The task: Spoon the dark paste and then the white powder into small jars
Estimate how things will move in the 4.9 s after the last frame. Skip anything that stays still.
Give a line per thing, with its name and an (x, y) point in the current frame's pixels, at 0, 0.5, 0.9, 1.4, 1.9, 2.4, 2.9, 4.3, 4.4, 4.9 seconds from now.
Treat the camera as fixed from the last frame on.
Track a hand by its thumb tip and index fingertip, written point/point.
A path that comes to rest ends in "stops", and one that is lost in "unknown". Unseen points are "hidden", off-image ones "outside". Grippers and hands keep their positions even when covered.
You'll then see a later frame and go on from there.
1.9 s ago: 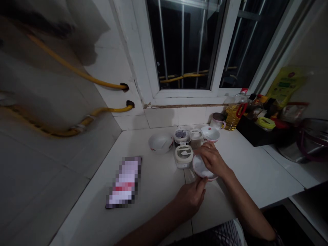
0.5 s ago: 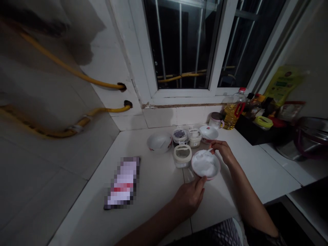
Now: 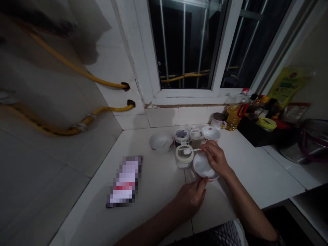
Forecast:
small white plastic spoon: (194, 150) (210, 153) (208, 159) (208, 159) (208, 151) (195, 151) (207, 157) (210, 152) (210, 150) (201, 149)
right hand: (204, 149)/(199, 151) (215, 147)/(211, 150) (209, 153)/(206, 156) (210, 154)/(206, 156) (213, 146)/(211, 148) (208, 150)/(202, 153) (209, 152)/(205, 156) (214, 147)/(212, 149) (215, 146)/(212, 147) (212, 147)/(207, 150)

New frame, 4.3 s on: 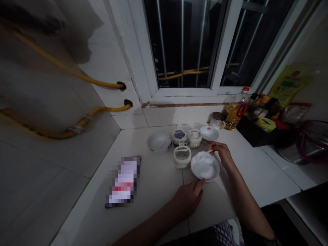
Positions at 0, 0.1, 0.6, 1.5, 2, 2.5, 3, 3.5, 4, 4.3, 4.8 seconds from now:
small white plastic spoon: (208, 153) (207, 152) (198, 151) (205, 159) (209, 154) (208, 155) (209, 154) (188, 156) (203, 156) (205, 156) (208, 152)
right hand: (212, 148)/(209, 150) (212, 147)/(210, 148) (209, 149)/(204, 152) (206, 156)/(203, 159) (212, 151)/(209, 153) (211, 151)/(208, 154) (213, 150)/(210, 152) (200, 156)/(192, 158) (207, 154)/(202, 157) (207, 153)/(205, 156) (213, 149)/(210, 150)

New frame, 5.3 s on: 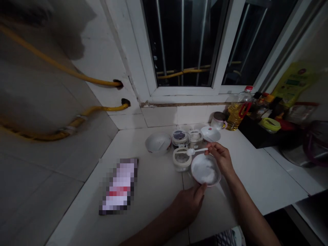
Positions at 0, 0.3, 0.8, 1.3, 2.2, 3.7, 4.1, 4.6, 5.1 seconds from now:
small white plastic spoon: (198, 150) (190, 155) (208, 154) (209, 157) (208, 159) (213, 158) (208, 163) (211, 158) (212, 158)
right hand: (209, 148)/(205, 149) (203, 157)/(195, 158) (212, 153)/(207, 154) (211, 153)/(207, 156) (212, 155)/(209, 157) (218, 151)/(215, 155) (211, 159)/(209, 163) (215, 154)/(212, 157) (215, 153)/(212, 155)

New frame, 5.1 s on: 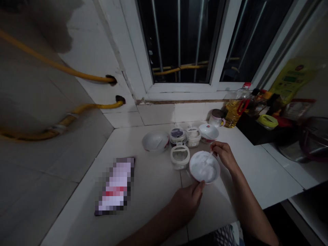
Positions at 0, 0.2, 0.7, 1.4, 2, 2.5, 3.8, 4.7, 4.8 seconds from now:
small white plastic spoon: (210, 156) (206, 159) (209, 155) (186, 156) (202, 159) (204, 161) (186, 156) (206, 158) (207, 156)
right hand: (213, 150)/(211, 152) (209, 155)/(206, 157) (213, 150)/(210, 152) (199, 156)/(190, 157) (207, 157)/(203, 160) (207, 157)/(204, 161) (199, 155)/(192, 157) (207, 154)/(204, 157) (209, 152)/(206, 155)

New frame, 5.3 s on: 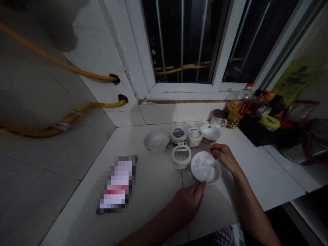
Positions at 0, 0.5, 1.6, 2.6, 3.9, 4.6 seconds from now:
small white plastic spoon: (209, 157) (209, 157) (210, 154) (209, 155) (187, 157) (207, 159)
right hand: (213, 154)/(210, 156) (215, 152)/(212, 153) (214, 151)/(211, 156) (213, 152)/(209, 155) (202, 158)/(192, 159) (208, 155)/(205, 159)

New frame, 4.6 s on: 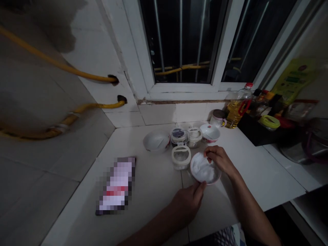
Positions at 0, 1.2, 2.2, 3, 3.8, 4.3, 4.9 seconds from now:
small white plastic spoon: (207, 159) (188, 157) (205, 158) (209, 158) (207, 151) (189, 153) (187, 154)
right hand: (208, 155)/(205, 159) (199, 157)/(191, 159) (206, 155)/(202, 159) (212, 156)/(209, 159) (214, 147)/(212, 148) (201, 155)/(192, 157) (200, 156)/(188, 156)

